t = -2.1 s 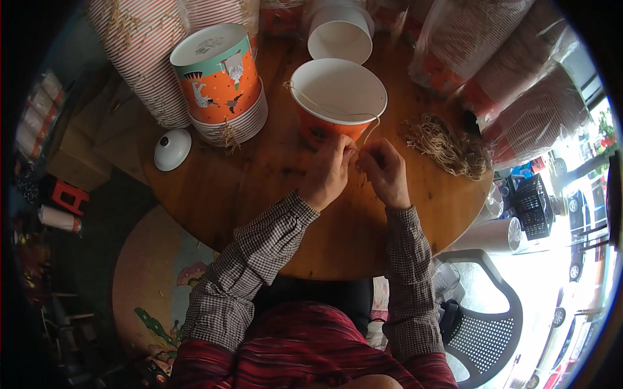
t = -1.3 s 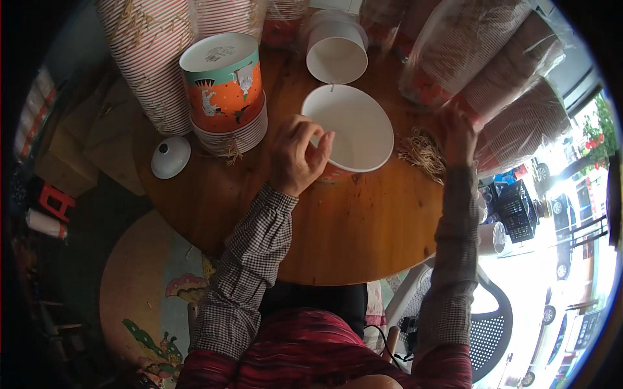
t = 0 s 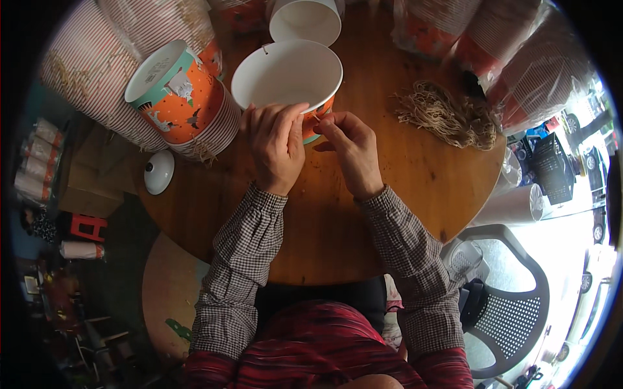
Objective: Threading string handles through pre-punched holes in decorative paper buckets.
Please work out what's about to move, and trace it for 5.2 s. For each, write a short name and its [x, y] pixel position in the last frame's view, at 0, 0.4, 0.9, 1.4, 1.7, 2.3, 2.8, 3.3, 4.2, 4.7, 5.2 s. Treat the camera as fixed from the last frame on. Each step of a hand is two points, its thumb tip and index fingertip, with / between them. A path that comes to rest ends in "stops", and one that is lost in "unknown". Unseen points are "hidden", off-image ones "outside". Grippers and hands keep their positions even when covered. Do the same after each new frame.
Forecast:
orange paper bucket: [288, 86] [292, 86] [298, 80] [312, 88] [315, 76] [297, 61] [312, 73] [304, 71] [307, 68] [306, 65] [312, 77]
twine string handle: [317, 119] [320, 118] [349, 98] [382, 76] [359, 81] [336, 64] [335, 92] [312, 77] [304, 72] [297, 61] [315, 72]
left hand: [302, 114]/[306, 104] [307, 117]/[311, 107] [316, 121]/[318, 108] [314, 123]/[314, 116] [307, 115]/[308, 112] [299, 74]/[300, 68] [306, 89]/[304, 83] [305, 83]/[310, 82] [295, 67]/[302, 72] [294, 65]/[304, 70] [302, 78]/[307, 76]
right hand: [326, 119]/[321, 122] [329, 118]/[323, 122] [325, 122]/[324, 123] [371, 100]/[371, 93] [327, 111]/[327, 104] [311, 91]/[312, 86] [349, 78]/[347, 69] [316, 67]/[311, 63] [324, 65]/[331, 51] [313, 76]/[310, 63] [324, 62]/[327, 59]

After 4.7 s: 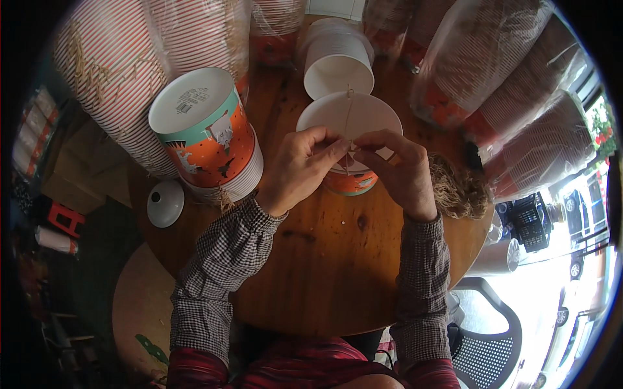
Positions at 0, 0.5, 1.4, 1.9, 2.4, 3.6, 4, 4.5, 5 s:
orange paper bucket: [349, 136] [351, 148] [344, 147] [345, 146] [339, 161] [322, 147] [330, 148] [334, 159] [339, 158]
twine string handle: [348, 136] [361, 150] [360, 158] [363, 150] [359, 150] [345, 141] [350, 131] [345, 139] [345, 140]
left hand: [345, 141]/[350, 145] [348, 154]/[351, 151] [347, 175]/[359, 172] [345, 181]/[361, 163] [348, 160]/[361, 143] [333, 141]/[333, 145] [340, 143]/[348, 142] [341, 145]/[343, 146] [340, 143]/[340, 143]
right hand: [361, 156]/[361, 142] [372, 143]/[374, 139] [365, 144]/[369, 140] [372, 146]/[373, 140] [363, 151]/[363, 148] [363, 141]/[363, 137] [355, 155]/[354, 150] [353, 147]/[349, 141] [349, 147]/[350, 148]

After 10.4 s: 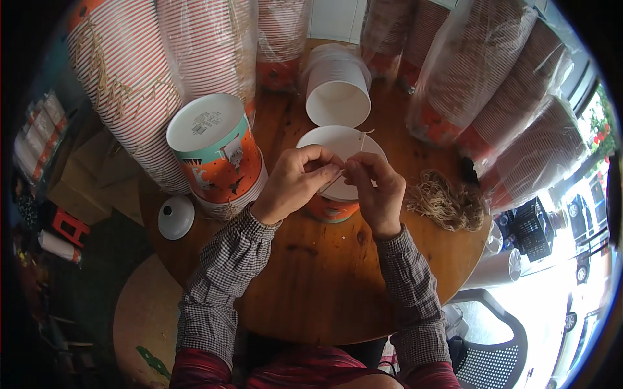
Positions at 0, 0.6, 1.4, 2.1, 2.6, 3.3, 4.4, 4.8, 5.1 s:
orange paper bucket: [339, 172] [338, 168] [346, 176] [335, 184] [349, 199] [336, 172] [321, 156] [317, 168] [321, 170]
twine string handle: [343, 170] [352, 168] [345, 182] [338, 177] [383, 173] [409, 151] [325, 201] [342, 213] [341, 210]
left hand: [339, 167]/[342, 167] [341, 179]/[343, 177] [348, 174]/[347, 175] [334, 181]/[333, 183] [325, 212]/[320, 210] [346, 226]/[349, 224] [313, 196]/[321, 185] [330, 211]/[336, 203] [331, 211]/[337, 200]
right hand: [351, 165]/[351, 160] [359, 161]/[361, 160] [361, 167]/[359, 167] [349, 167]/[350, 166] [411, 137]/[407, 141] [434, 132]/[432, 136] [339, 225]/[335, 208] [349, 219]/[347, 209] [365, 207]/[362, 199]

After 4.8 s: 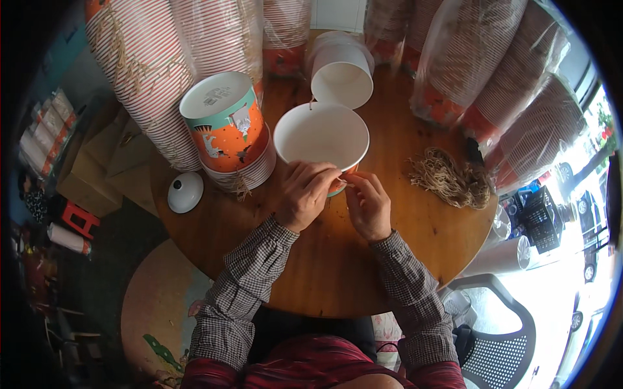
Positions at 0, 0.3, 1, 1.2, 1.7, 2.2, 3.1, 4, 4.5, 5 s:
orange paper bucket: [321, 142] [325, 144] [335, 132] [333, 139] [360, 95] [220, 101] [223, 124] stops
twine string handle: [345, 181] [344, 181] [356, 154] [351, 150] [364, 103] [225, 134] hidden hidden hidden hidden
left hand: [332, 177]/[338, 168] [333, 177]/[339, 165] [320, 160]/[316, 154] [322, 161]/[319, 154] [328, 183]/[317, 164] [341, 187]/[334, 181] [343, 197]/[338, 186] [331, 187]/[330, 181] [307, 165]/[310, 155] [309, 170]/[310, 158]
right hand: [351, 187]/[349, 177] [368, 177]/[365, 170] [364, 177]/[361, 177] [373, 175]/[373, 179] [403, 133]/[404, 140] [225, 82]/[227, 70] [228, 118]/[220, 101] [203, 384]/[200, 372] [368, 189]/[372, 167] unknown

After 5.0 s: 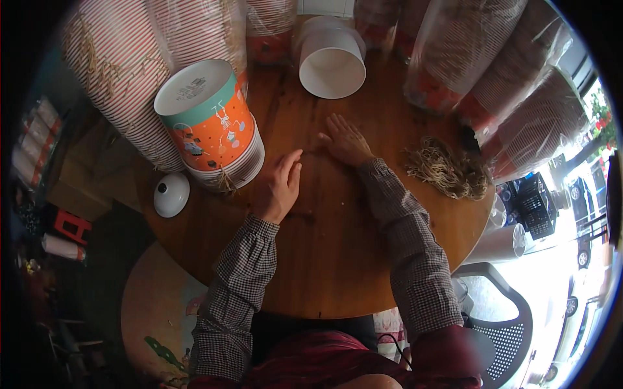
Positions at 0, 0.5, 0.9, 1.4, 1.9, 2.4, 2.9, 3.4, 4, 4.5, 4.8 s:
left hand: [299, 164]/[299, 151] [296, 160]/[296, 149] [291, 160]/[290, 148] [296, 163]/[296, 152] [293, 169]/[293, 158] [302, 173]/[302, 164] [314, 172]/[314, 164] [322, 171]/[319, 169] [335, 187]/[336, 179] [341, 193]/[338, 192] [341, 195]/[339, 194]

